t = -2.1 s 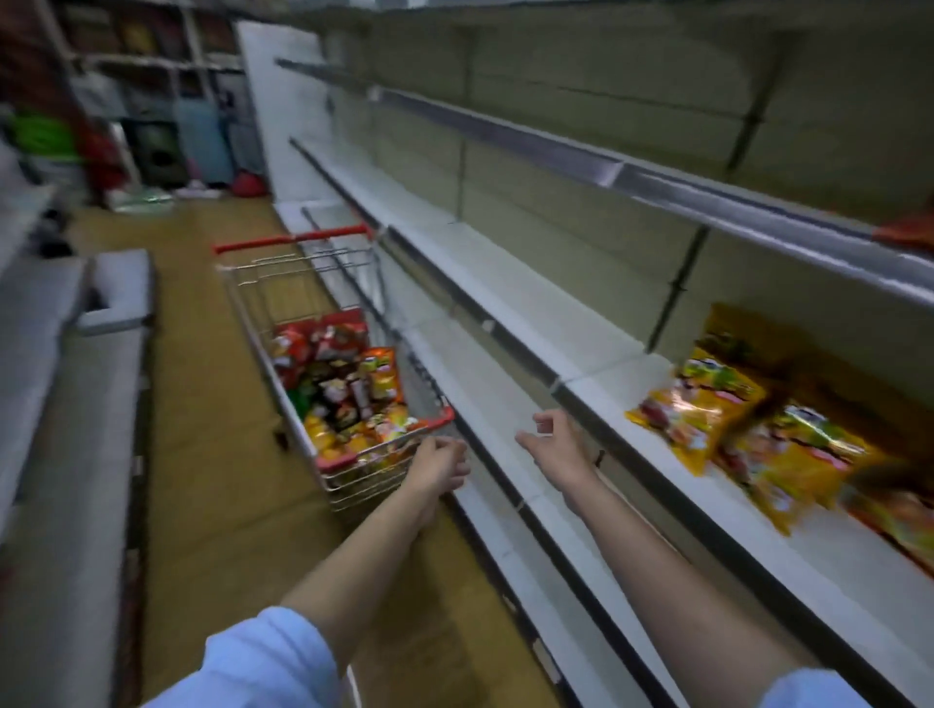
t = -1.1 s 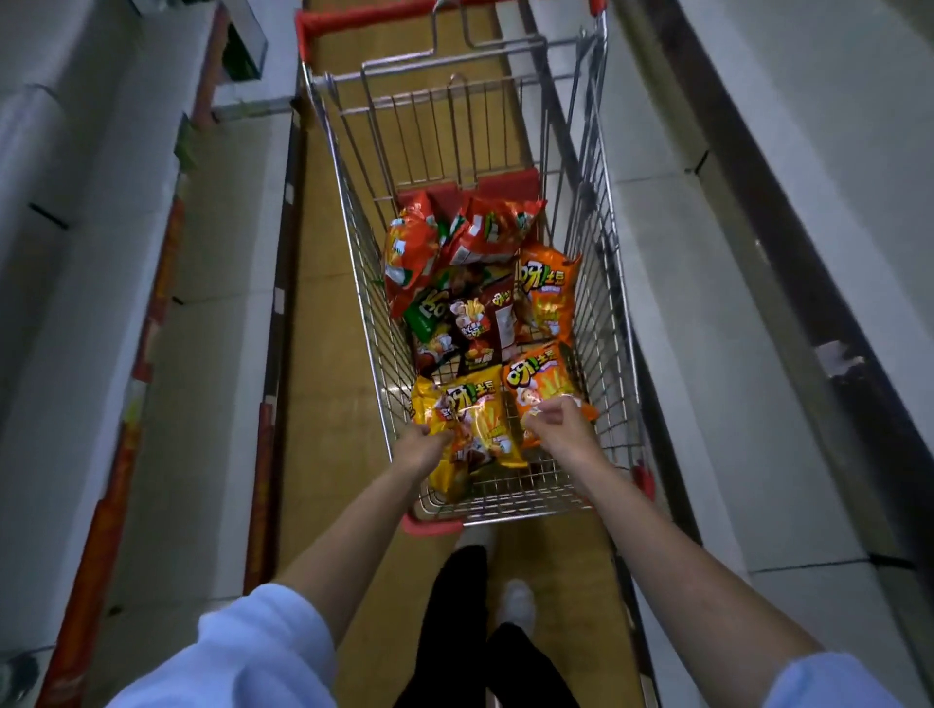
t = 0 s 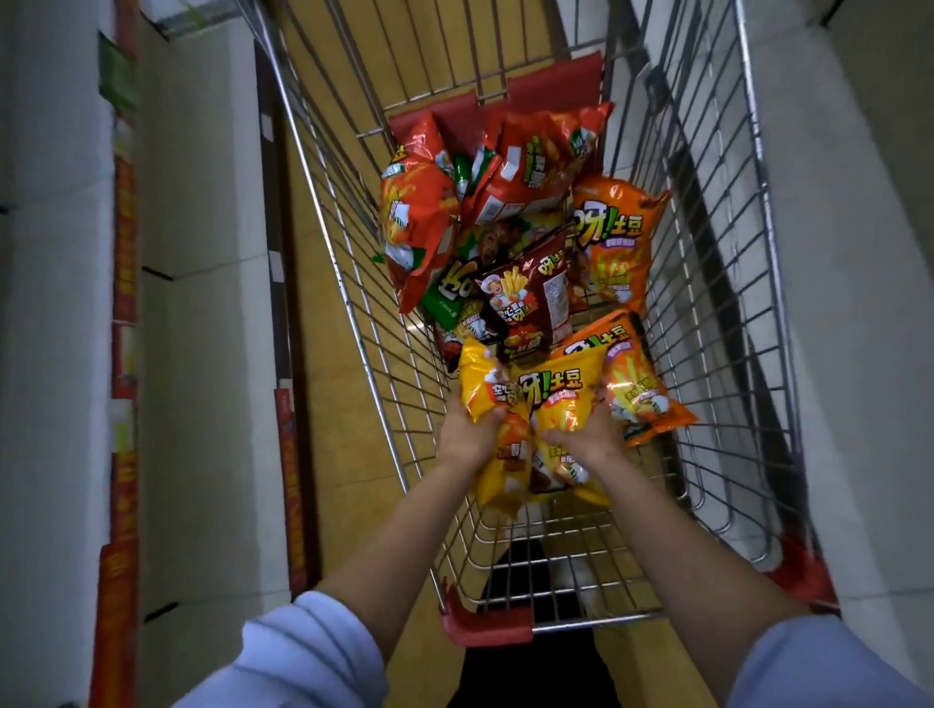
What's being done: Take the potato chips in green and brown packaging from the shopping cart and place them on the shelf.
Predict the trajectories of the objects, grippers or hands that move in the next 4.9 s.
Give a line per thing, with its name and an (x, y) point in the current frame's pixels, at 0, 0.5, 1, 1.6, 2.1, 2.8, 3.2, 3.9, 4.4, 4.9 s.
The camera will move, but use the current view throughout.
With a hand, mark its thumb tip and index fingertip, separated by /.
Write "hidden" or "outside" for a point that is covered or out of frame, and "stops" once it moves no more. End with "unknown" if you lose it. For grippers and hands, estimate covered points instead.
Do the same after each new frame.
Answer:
yellow chip bag: (493, 423) (507, 367) (838, 445) hidden hidden hidden hidden hidden hidden hidden
yellow chip bag: (566, 416) (678, 357) outside outside hidden hidden hidden hidden hidden hidden
left hand: (503, 405)/(466, 386) (487, 350)/(491, 329) unknown
right hand: (538, 432)/(590, 401) (636, 378)/(683, 332) (926, 417)/outside outside unknown

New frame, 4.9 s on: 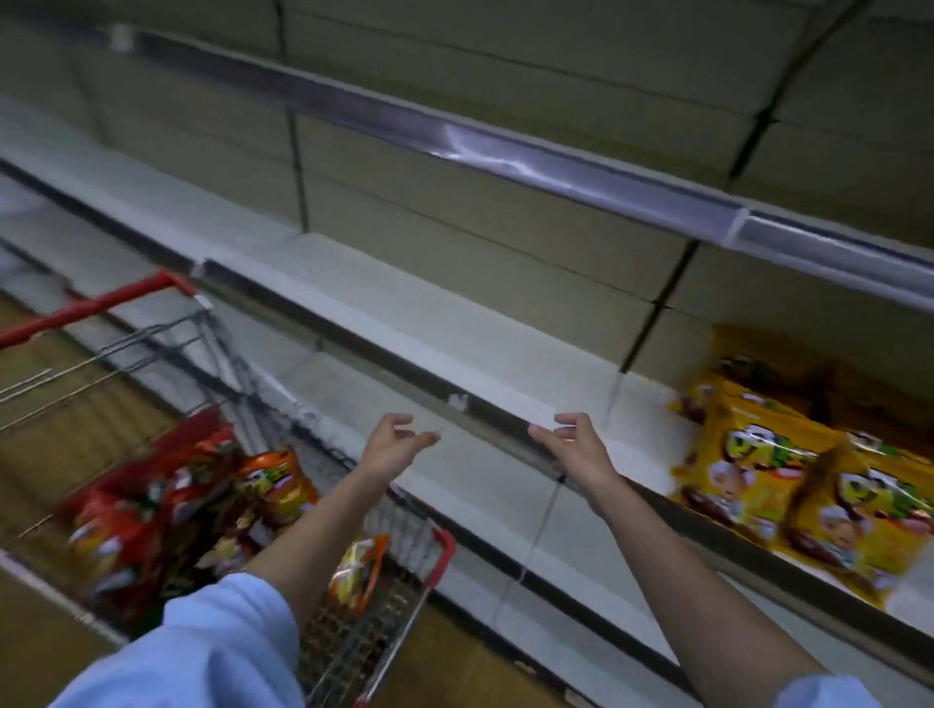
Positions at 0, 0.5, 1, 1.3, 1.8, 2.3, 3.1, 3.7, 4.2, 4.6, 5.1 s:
red chip bag: (114, 543) (114, 543) (114, 543) (116, 523) (133, 524) (166, 497) (58, 438) (20, 441) (112, 383) (391, 337) (754, 455)
red chip bag: (197, 474) (197, 474) (197, 474) (197, 474) (202, 465) (235, 455) (195, 387) (223, 393) (362, 319) (597, 341) outside
left hand: (438, 434)/(413, 424) (232, 510)/(205, 525) (164, 509)/(113, 526) (142, 498)/(76, 545) (148, 486)/(92, 557) (153, 488)/(159, 506) (34, 442)/(74, 446) outside/(63, 434) (91, 391)/(138, 358) (414, 349)/(392, 312) (799, 478)/(719, 414)
right hand: (530, 425)/(552, 421) (304, 469)/(325, 459) (251, 479)/(267, 475) (210, 469)/(228, 457) (210, 486)/(169, 447) (227, 480)/(207, 458) (199, 393)/(216, 403) (230, 349)/(229, 375) (365, 362)/(408, 279) (584, 389)/(617, 318) outside

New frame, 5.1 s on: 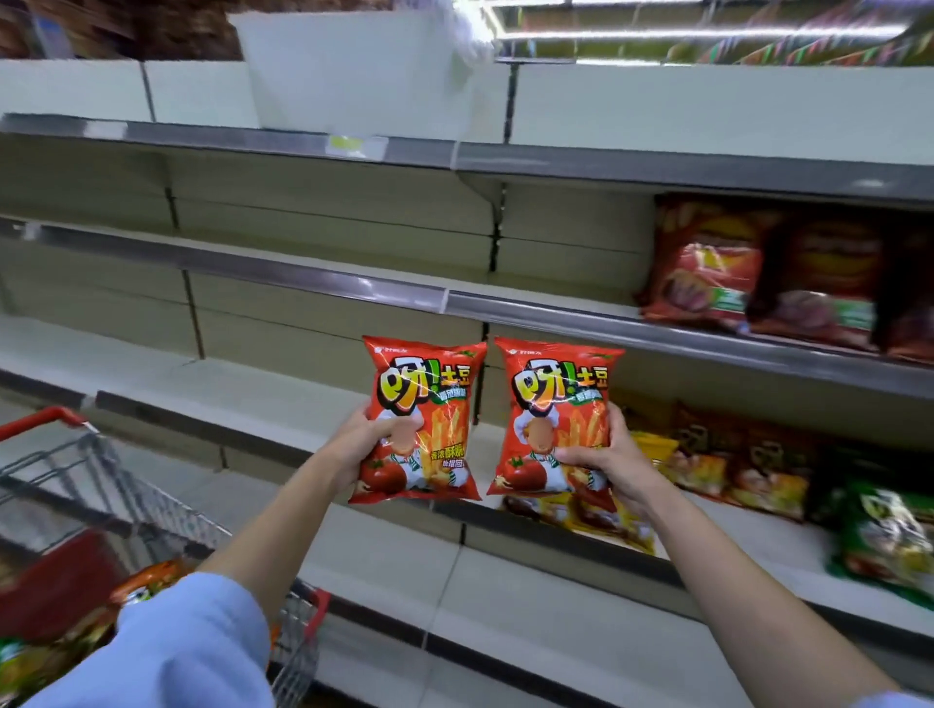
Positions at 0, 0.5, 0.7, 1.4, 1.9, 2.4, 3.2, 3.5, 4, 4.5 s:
red chip bag: (420, 420) (570, 471) (642, 487) (900, 576) outside outside outside outside outside outside
red chip bag: (555, 420) (812, 530) outside outside outside outside hidden hidden outside outside
left hand: (432, 424)/(418, 407) (650, 506)/(611, 468) (747, 527)/(702, 485) outside outside outside outside outside outside outside
right hand: (548, 457)/(583, 402) (792, 573)/(823, 506) (927, 637)/outside outside outside outside unknown

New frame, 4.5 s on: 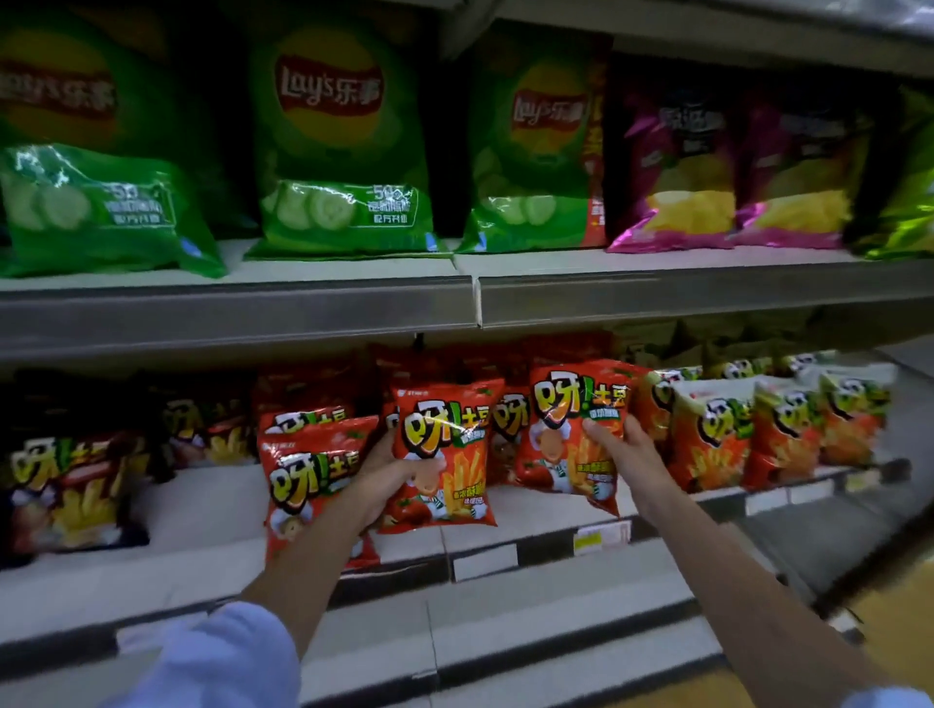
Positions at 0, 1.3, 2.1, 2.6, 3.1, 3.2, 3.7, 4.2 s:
red chip bag: (442, 455) (390, 487) (428, 465) (428, 465) hidden hidden hidden hidden
red chip bag: (576, 434) (608, 427) (602, 459) hidden hidden hidden hidden hidden
left hand: (451, 462)/(430, 426) (436, 496)/(383, 472) (251, 531)/(219, 513) outside unknown
right hand: (582, 425)/(592, 417) (594, 436)/(605, 430) (397, 456)/(407, 446) outside unknown

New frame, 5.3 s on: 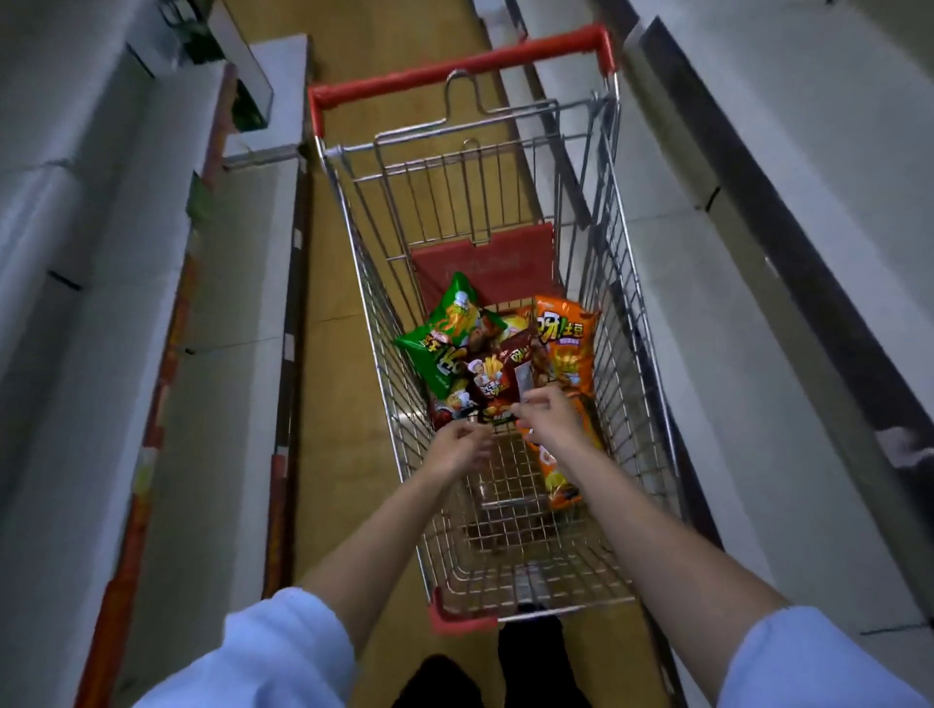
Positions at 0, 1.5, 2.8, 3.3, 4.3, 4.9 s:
green chip bag: (444, 336) (444, 333) (552, 291) (634, 258) outside hidden
brown chip bag: (504, 374) (519, 363) (657, 322) (862, 364) hidden hidden
left hand: (485, 427)/(489, 434) (474, 315)/(429, 304) (559, 331)/(545, 328) (697, 289)/(640, 200) outside unknown
right hand: (511, 404)/(522, 397) (511, 351)/(536, 362) (670, 318)/(647, 307) (893, 374)/(834, 333) unknown

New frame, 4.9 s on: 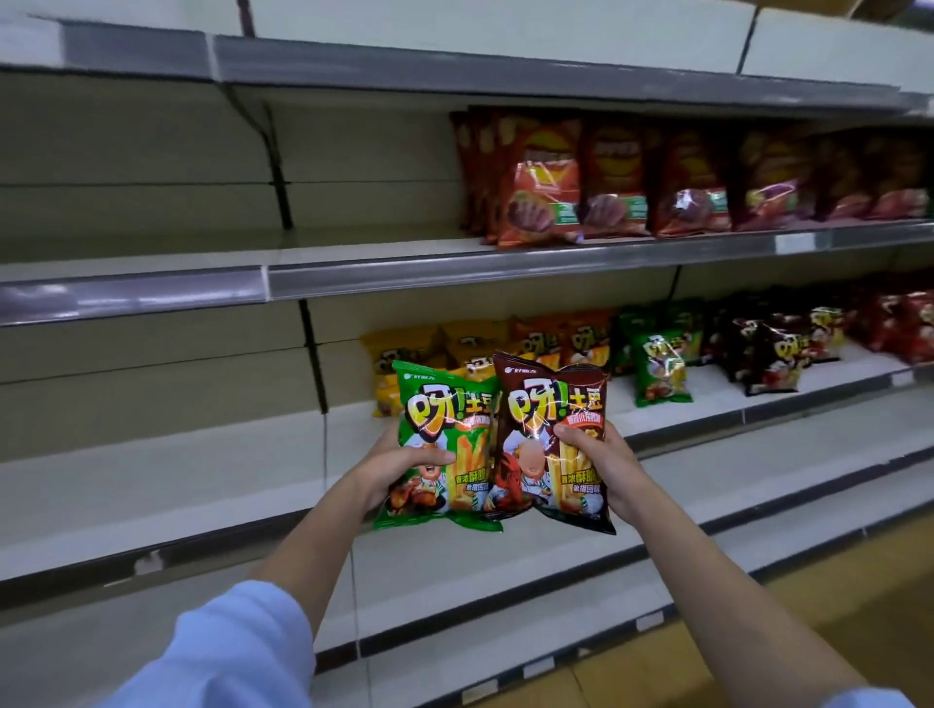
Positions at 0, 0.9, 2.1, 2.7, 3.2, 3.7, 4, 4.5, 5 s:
green chip bag: (442, 448) (685, 409) (711, 353) stops
brown chip bag: (550, 442) (792, 426) (814, 343) (789, 346) (847, 338) outside (927, 321) (887, 319) (847, 329)
left hand: (460, 462)/(441, 420) (720, 415)/(682, 395) (734, 350)/(691, 354) (718, 354)/(678, 351) (823, 302)/(806, 312) outside/(898, 321) outside/(895, 308) (899, 304)/(865, 310) (895, 321)/(883, 323)
right hand: (550, 431)/(563, 420) (800, 413)/(805, 415) (829, 328)/(804, 333) (797, 335)/(786, 334) (859, 326)/(839, 324) outside/(921, 323) outside/(932, 318) (893, 319)/(893, 319) (859, 342)/(847, 337)

